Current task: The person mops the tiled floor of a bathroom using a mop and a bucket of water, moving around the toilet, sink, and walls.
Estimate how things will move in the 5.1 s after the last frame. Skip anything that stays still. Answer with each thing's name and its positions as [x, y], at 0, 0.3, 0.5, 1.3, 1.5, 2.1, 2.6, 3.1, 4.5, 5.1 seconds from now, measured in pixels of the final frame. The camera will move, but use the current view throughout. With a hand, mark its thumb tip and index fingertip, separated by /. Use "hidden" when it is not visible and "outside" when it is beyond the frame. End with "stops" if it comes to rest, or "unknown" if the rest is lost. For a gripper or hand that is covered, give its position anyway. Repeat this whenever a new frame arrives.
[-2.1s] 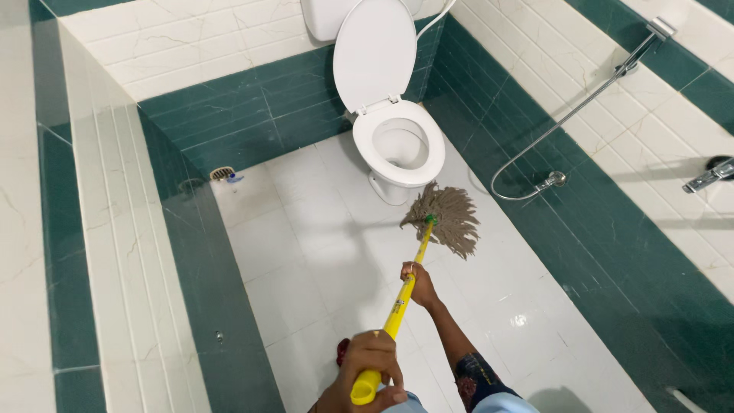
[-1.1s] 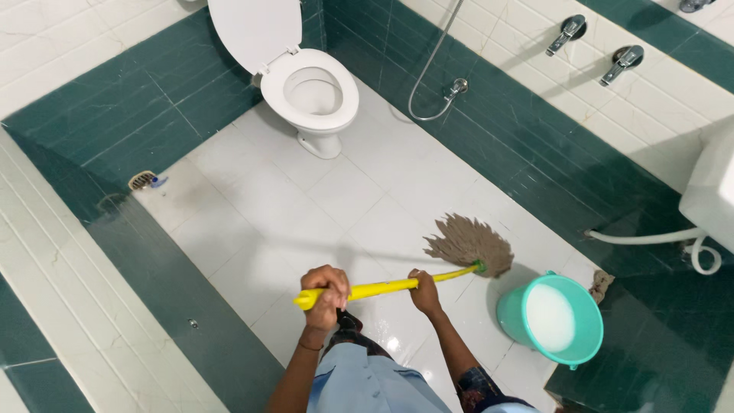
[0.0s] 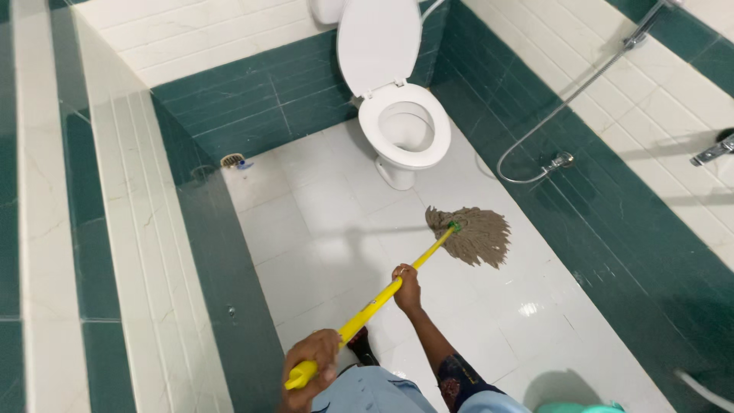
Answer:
yellow-handled string mop: [424, 257] [338, 274] [309, 297] [344, 241] [334, 211] [290, 249] [311, 228] [354, 391] outside outside
left hand: [333, 375]/[319, 374] outside outside [362, 329]/[353, 335] [350, 277]/[343, 284] [314, 356]/[300, 366] [375, 313]/[368, 316] outside outside outside
right hand: [396, 271]/[395, 270] [325, 304]/[320, 300] [302, 327]/[294, 324] [353, 286]/[346, 261] [348, 265]/[337, 238] [291, 322]/[280, 318] [332, 266]/[330, 265] outside outside outside

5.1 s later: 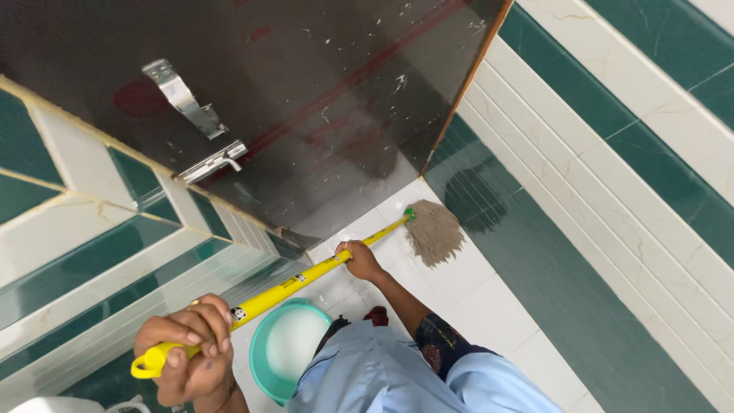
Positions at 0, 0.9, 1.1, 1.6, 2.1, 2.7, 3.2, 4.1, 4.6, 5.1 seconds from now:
yellow-handled string mop: [369, 240] [467, 386] outside outside [464, 406] [330, 340] outside outside outside [379, 336]
left hand: [179, 353]/[195, 340] outside outside outside outside outside outside outside outside outside
right hand: [349, 260]/[339, 256] [415, 364]/[413, 359] [463, 396]/[464, 391] outside [439, 361]/[435, 356] [326, 326]/[324, 329] [336, 405]/[326, 401] outside [465, 404]/[462, 403] [370, 319]/[367, 322]

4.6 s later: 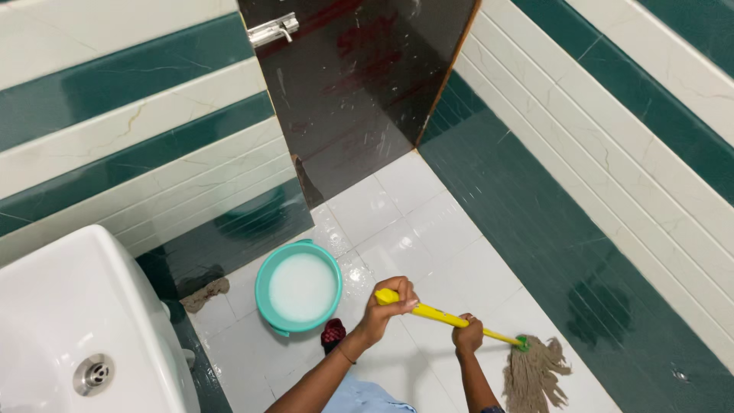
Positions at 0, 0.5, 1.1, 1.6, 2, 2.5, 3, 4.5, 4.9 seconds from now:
yellow-handled string mop: [490, 333] [391, 221] [341, 281] [384, 373] outside outside [508, 379] [454, 374] outside
left hand: [414, 302]/[397, 305] [299, 293]/[286, 301] outside outside outside outside [432, 352]/[409, 358] outside outside
right hand: [461, 313]/[458, 314] [375, 240]/[372, 242] [338, 288]/[336, 290] [347, 361]/[340, 356] [412, 385]/[405, 373] outside [478, 347]/[471, 349] [434, 341]/[437, 336] [476, 400]/[482, 399]

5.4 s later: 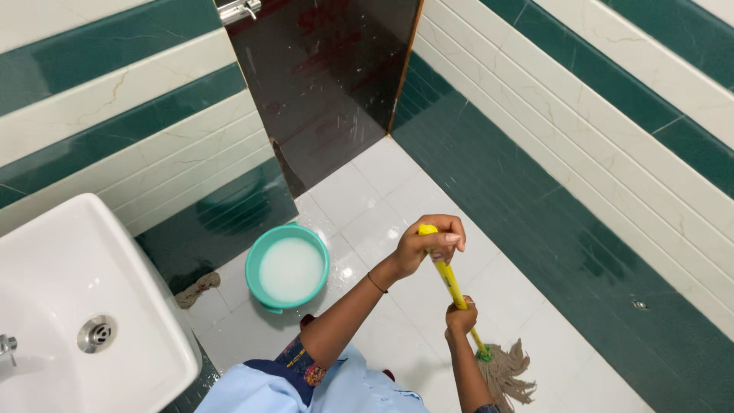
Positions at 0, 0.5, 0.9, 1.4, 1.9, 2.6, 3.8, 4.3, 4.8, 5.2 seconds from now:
yellow-handled string mop: [474, 333] [392, 226] [336, 190] [314, 255] [363, 342] [539, 395] [592, 329] [514, 354] [476, 319] [547, 305]
left hand: [453, 232]/[454, 248] [291, 221]/[302, 224] [298, 275]/[304, 278] [236, 372]/[257, 341] outside/[226, 407] [473, 272]/[482, 287] [684, 152]/[675, 180] [625, 214]/[602, 245] [561, 191]/[538, 202] [605, 169]/[588, 177]
right hand: [459, 297]/[458, 292] [373, 233]/[372, 233] [331, 219]/[329, 217] [301, 272]/[300, 270] [349, 329]/[349, 322] [482, 350]/[488, 347] [533, 306]/[536, 306] [470, 346]/[475, 345] [434, 330]/[441, 332] [495, 328]/[502, 315]

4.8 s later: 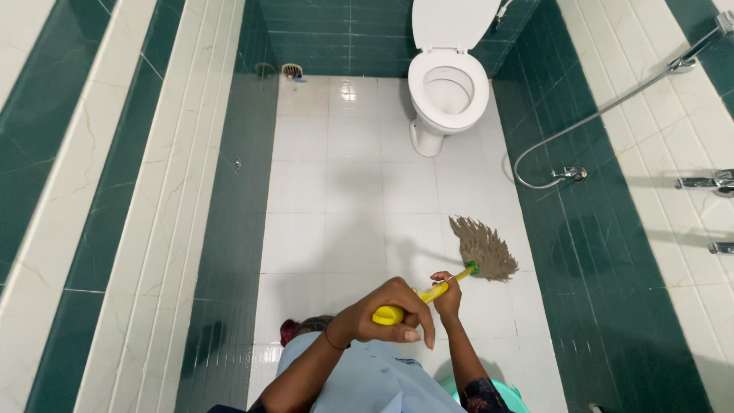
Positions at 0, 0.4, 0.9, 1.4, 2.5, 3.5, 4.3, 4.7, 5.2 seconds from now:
yellow-handled string mop: [460, 275] [391, 238] [262, 217] [278, 235] [464, 232] [384, 188] [532, 247] [567, 319] [576, 372]
left hand: [414, 338]/[425, 342] [314, 316]/[328, 320] [205, 345]/[220, 345] [145, 345]/[136, 353] [443, 267]/[439, 269] [324, 183]/[367, 186] [573, 330]/[561, 309] [608, 308]/[580, 302] [581, 314]/[554, 299]
right hand: [434, 281]/[431, 275] [387, 245]/[373, 248] [282, 229]/[272, 233] [277, 268]/[276, 265] [457, 241]/[450, 242] [397, 198]/[375, 187] [499, 261]/[494, 259] [528, 307]/[528, 314] [515, 340]/[514, 352]

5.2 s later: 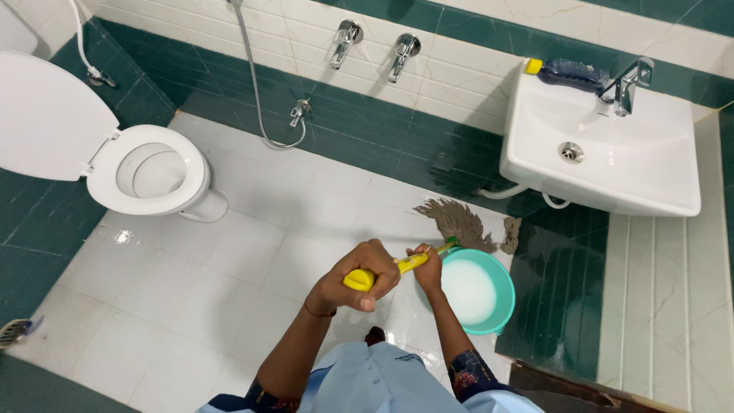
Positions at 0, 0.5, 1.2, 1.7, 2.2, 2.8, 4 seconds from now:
yellow-handled string mop: [438, 250] [311, 255] [243, 352] outside outside outside [197, 292]
left hand: [370, 309]/[358, 296] [117, 344]/[127, 330] outside/[1, 366] outside outside outside/[214, 411] outside
right hand: [408, 252]/[416, 259] [306, 259]/[307, 259] [263, 332]/[269, 328] [361, 398]/[363, 394] outside outside [238, 284]/[235, 279]

